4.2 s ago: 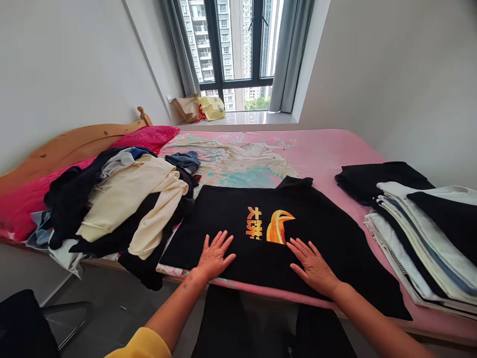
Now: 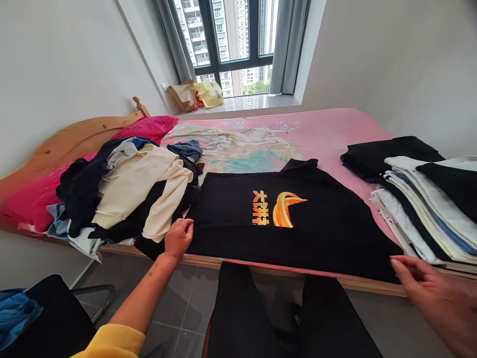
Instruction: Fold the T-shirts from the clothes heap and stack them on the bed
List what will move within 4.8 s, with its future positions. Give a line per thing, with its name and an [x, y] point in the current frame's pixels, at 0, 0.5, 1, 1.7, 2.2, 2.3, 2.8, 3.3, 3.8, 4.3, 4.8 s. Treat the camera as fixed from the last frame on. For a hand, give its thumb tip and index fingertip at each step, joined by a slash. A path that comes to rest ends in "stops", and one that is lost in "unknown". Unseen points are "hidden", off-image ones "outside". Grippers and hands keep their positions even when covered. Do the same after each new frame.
left hand: [195, 227]/[198, 223] [214, 230]/[211, 215] [281, 228]/[286, 213] [296, 180]/[292, 169] [285, 170]/[281, 167] [264, 173]/[265, 171] [220, 174]/[219, 172] [219, 175]/[218, 174] [218, 175]/[218, 174] [217, 176]/[217, 174] [214, 173]/[215, 172]
right hand: [377, 261]/[378, 259] [320, 247]/[314, 234] [307, 216]/[308, 203] [312, 199]/[321, 189] [313, 198]/[319, 188] [312, 200]/[319, 189] [316, 174]/[313, 170] [295, 156]/[294, 156] [296, 153]/[295, 154] [292, 163]/[290, 158] [310, 153]/[307, 152]

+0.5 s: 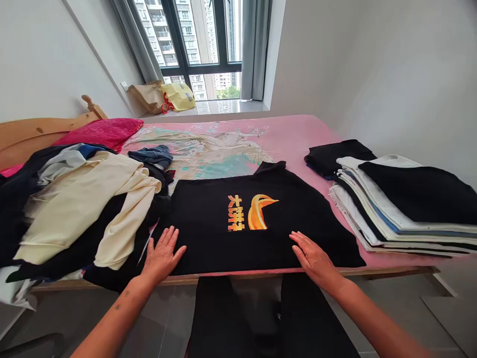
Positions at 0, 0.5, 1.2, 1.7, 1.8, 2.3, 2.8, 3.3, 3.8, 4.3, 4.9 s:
black T-shirt with orange print: [243, 219] [243, 219] [243, 219] [238, 218] [236, 219] [240, 225] [244, 219] [244, 216] [244, 220] [242, 217] [236, 228]
left hand: [186, 246]/[182, 230] [255, 235]/[259, 219] [268, 184]/[264, 174] [257, 175]/[254, 172] [238, 179]/[239, 177] [193, 183]/[192, 181] [192, 184]/[191, 183] [191, 185]/[191, 183] [190, 185]/[190, 183] [186, 183]/[187, 181] [169, 201]/[176, 201]
right hand: [291, 249]/[286, 236] [279, 219]/[280, 206] [283, 201]/[290, 191] [284, 201]/[288, 191] [283, 202]/[288, 191] [285, 177]/[282, 174] [266, 161]/[265, 161] [267, 158]/[266, 159] [265, 167]/[262, 163] [278, 158]/[275, 157] [299, 172]/[295, 170]

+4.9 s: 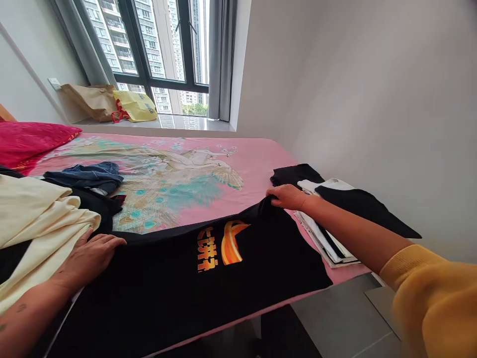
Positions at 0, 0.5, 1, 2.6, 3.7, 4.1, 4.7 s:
black T-shirt with orange print: [209, 271] [218, 278] [216, 279] [218, 275] [218, 275] [218, 275] [216, 278]
left hand: [111, 247]/[124, 244] [108, 288]/[123, 285] [105, 294]/[117, 283] [83, 286]/[82, 272] [106, 253]/[96, 257] [93, 267]/[90, 270] [93, 279]/[110, 269]
right hand: [272, 200]/[267, 198] [290, 252]/[278, 251] [277, 271]/[274, 268] [263, 265]/[259, 256] stops

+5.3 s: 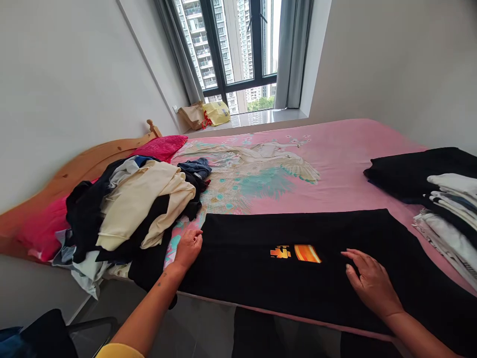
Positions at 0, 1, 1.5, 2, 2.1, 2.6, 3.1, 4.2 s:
left hand: [202, 238]/[206, 235] [316, 251]/[313, 244] unknown

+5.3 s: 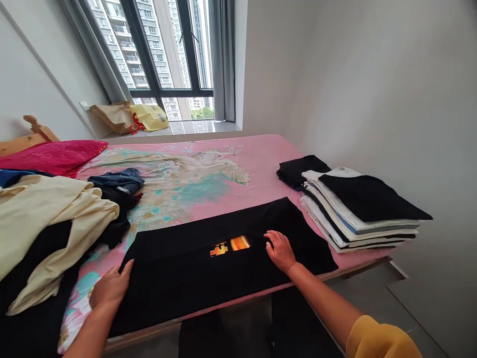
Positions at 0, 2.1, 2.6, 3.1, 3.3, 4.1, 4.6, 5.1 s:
black T-shirt with orange print: [226, 259] [231, 253] [239, 251] [233, 252] [232, 252] [228, 250] stops
left hand: [134, 261]/[126, 274] [287, 259]/[291, 247] [299, 256]/[298, 249] [303, 248]/[306, 242] [301, 241]/[305, 242] [290, 245]/[295, 241] [287, 254]/[296, 250] [289, 251]/[297, 248]

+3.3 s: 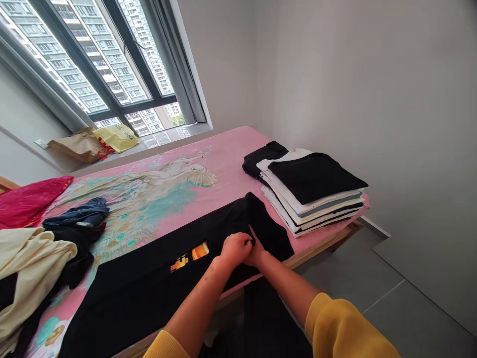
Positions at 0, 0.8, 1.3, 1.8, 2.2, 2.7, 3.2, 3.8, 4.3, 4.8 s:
left hand: [249, 242]/[254, 241] [238, 248]/[243, 243] [240, 257]/[248, 251] [241, 253]/[248, 249] [237, 227]/[241, 225] [216, 264]/[220, 257] [208, 261]/[210, 254] [251, 270]/[253, 255] [254, 254]/[262, 251] [222, 247]/[227, 239]
right hand: [236, 255]/[228, 244] [243, 222]/[238, 210] [253, 208]/[249, 197] [250, 203]/[246, 200] [251, 207]/[243, 206] stops

